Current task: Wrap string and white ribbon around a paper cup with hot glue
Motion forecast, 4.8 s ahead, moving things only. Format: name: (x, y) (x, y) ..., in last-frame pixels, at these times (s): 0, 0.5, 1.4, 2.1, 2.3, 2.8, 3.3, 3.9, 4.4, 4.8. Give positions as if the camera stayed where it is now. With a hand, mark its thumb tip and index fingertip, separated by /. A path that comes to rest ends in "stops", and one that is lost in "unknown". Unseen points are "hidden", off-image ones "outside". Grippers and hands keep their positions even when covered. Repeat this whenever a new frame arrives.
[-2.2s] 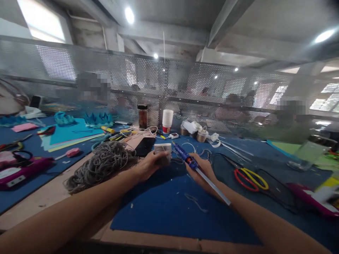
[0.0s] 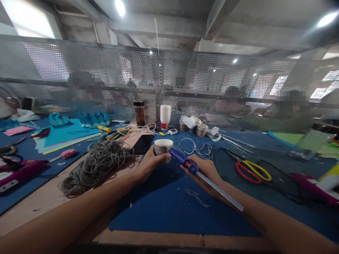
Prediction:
right hand: (185, 167)/(186, 163) (185, 167)/(186, 165) (185, 166)/(188, 167) (186, 166)/(190, 168) (186, 166)/(192, 169) (186, 165)/(191, 168) stops

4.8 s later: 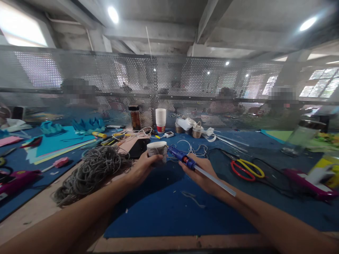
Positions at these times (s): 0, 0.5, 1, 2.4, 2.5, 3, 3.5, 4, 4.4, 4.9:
paper cup wrapped in grey string: (157, 152) (157, 152) (157, 152) (157, 153) (157, 153) (158, 154) (152, 149) (148, 147) (157, 150) (162, 154)
blue hot glue gun: (182, 158) (183, 157) (183, 157) (182, 159) (182, 160) (181, 161) (184, 157) (173, 188) (176, 192) (176, 192)
thin white string: (189, 148) (189, 148) (189, 148) (189, 148) (189, 148) (189, 148) (189, 148) (189, 148) (189, 148) (182, 147)
left hand: (164, 155)/(165, 148) (164, 156)/(166, 149) (163, 156)/(166, 150) (163, 157)/(166, 150) (163, 157)/(166, 151) (165, 158)/(166, 152) (159, 149)/(161, 148) (157, 147)/(157, 141) (165, 153)/(165, 147) (169, 160)/(169, 150)
right hand: (181, 164)/(188, 168) (182, 164)/(188, 168) (182, 163)/(188, 167) (181, 165)/(187, 169) (181, 165)/(187, 169) (181, 167)/(184, 169) (187, 167)/(185, 155) (187, 187)/(172, 180) (169, 165)/(173, 156) (171, 162)/(174, 160)

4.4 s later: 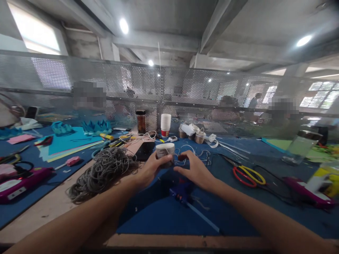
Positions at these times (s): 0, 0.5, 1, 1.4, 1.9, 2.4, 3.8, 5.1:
paper cup wrapped in grey string: (165, 153) (170, 157) (170, 158) (171, 158) (171, 159) (172, 159) (173, 161) (173, 163)
left hand: (173, 156)/(172, 150) (177, 163)/(176, 153) (177, 163)/(175, 154) (178, 163)/(176, 155) (180, 164)/(178, 155) (180, 165)/(180, 156) (180, 166)/(181, 158) (180, 167)/(184, 158)
right hand: (176, 168)/(179, 159) (179, 165)/(181, 163) (182, 163)/(183, 160) (185, 157)/(186, 159) stops

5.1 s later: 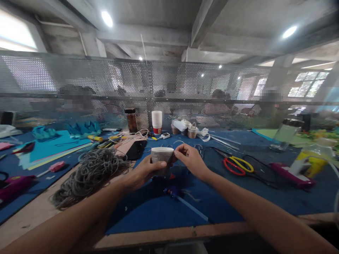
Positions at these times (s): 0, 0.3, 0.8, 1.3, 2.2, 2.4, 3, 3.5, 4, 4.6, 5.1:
paper cup wrapped in grey string: (162, 159) (162, 159) (164, 156) (165, 155) (163, 156) (161, 155) (153, 150) (150, 149) (160, 156) stops
blue hot glue gun: (173, 190) (173, 190) (173, 190) (173, 190) (173, 190) (173, 190) (173, 188) (184, 178) (188, 156) (185, 160) (184, 162)
left hand: (168, 163)/(173, 154) (168, 162)/(173, 154) (167, 157)/(168, 150) (174, 158)/(173, 152) (169, 157)/(172, 152) (169, 156)/(172, 151) (159, 149)/(160, 145) (155, 148)/(158, 145) (165, 158)/(168, 154) stops
right hand: (174, 152)/(176, 154) (174, 151)/(175, 153) (175, 148)/(176, 152) (177, 147)/(175, 152) (172, 157)/(172, 156) (171, 161)/(167, 157) (184, 183)/(172, 177) (187, 183)/(183, 181) (184, 163)/(187, 165) (182, 168)/(188, 169) (182, 170)/(186, 169)

